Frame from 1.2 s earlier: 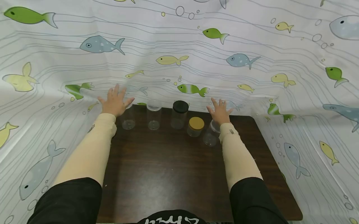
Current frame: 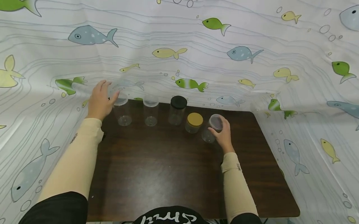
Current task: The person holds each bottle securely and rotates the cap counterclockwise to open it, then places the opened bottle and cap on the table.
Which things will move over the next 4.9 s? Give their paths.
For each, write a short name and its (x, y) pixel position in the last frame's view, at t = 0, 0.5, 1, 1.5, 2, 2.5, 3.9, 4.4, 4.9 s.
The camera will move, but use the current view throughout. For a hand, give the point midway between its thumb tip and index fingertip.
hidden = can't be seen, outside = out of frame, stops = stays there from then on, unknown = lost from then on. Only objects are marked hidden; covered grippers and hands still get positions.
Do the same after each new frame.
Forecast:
clear plastic jar: (211, 131) (211, 131) (211, 131) (212, 129) (213, 129) (212, 129) (192, 137) (185, 141) (179, 141)
translucent round lid: (217, 122) (217, 122) (217, 122) (217, 120) (218, 120) (216, 119) (192, 124) (182, 127) (177, 128)
left hand: (109, 86) (105, 92) (109, 103) (119, 111) (129, 118) (139, 123) (171, 127) stops
right hand: (212, 122) (216, 124) (215, 126) (214, 127) (214, 127) (213, 127) (191, 132) (182, 135) (176, 135)

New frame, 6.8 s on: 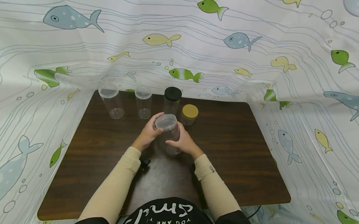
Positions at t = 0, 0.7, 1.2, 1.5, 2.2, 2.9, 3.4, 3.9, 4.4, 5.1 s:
clear plastic jar: (171, 136) (169, 142) (167, 141) (168, 139) (168, 135) (170, 145) (169, 145) (167, 140) (169, 139) (168, 149)
translucent round lid: (166, 121) (163, 126) (163, 124) (163, 123) (165, 119) (162, 127) (162, 127) (161, 124) (163, 123) (161, 130)
left hand: (161, 120) (162, 125) (162, 123) (161, 122) (160, 119) (160, 126) (162, 127) (159, 123) (158, 122) (159, 131)
right hand: (166, 131) (163, 136) (163, 135) (163, 133) (164, 129) (163, 137) (162, 138) (162, 134) (163, 133) (162, 141)

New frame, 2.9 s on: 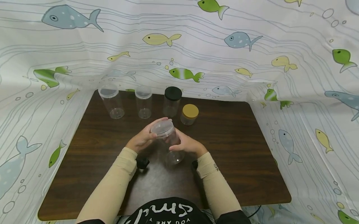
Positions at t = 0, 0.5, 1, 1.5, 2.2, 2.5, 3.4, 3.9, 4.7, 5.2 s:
right hand: (163, 137) (162, 138) (162, 134) (164, 133) (162, 141) (161, 140) (164, 136) (162, 145) (161, 139) (163, 134)

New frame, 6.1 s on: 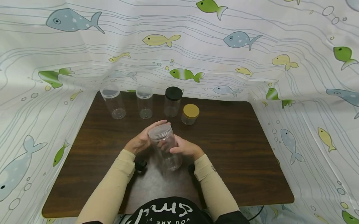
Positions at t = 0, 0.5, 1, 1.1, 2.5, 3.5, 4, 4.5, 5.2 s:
clear plastic jar: (167, 150) (169, 147) (168, 142) (168, 141) (170, 140) (174, 136) (178, 133) (186, 129) (192, 129)
translucent round lid: (160, 131) (161, 129) (162, 126) (162, 126) (147, 122) (143, 124) (142, 129) (140, 131) (140, 136)
left hand: (156, 129) (157, 128) (160, 125) (160, 125) (144, 120) (143, 123) (140, 127) (138, 129) (137, 134)
right hand: (161, 142) (160, 140) (164, 135) (164, 135) (165, 135) (171, 131) (176, 129) (184, 126) (190, 127)

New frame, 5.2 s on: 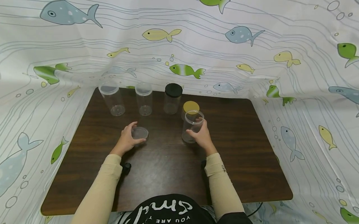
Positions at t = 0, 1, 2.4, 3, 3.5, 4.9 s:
clear plastic jar: (192, 127) (198, 124) (203, 122) stops
left hand: (137, 131) (136, 137) (129, 129) (101, 111) (104, 99) (109, 102)
right hand: (190, 124) (197, 122) (202, 122) (201, 123) (202, 123) (202, 126)

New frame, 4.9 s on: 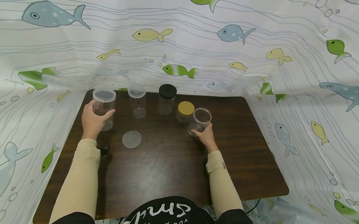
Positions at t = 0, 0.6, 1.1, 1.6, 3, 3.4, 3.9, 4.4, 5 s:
clear plastic jar with translucent lid: (104, 110) (112, 116) (119, 119) (123, 121) (135, 127) (138, 128) (140, 131) (141, 131) (144, 131)
left hand: (101, 105) (110, 111) (117, 114) (121, 117) (133, 124) (137, 125) (139, 126) (140, 127) (141, 130)
right hand: (197, 126) (195, 142) (184, 133) (176, 128) (154, 119) (146, 116) stops

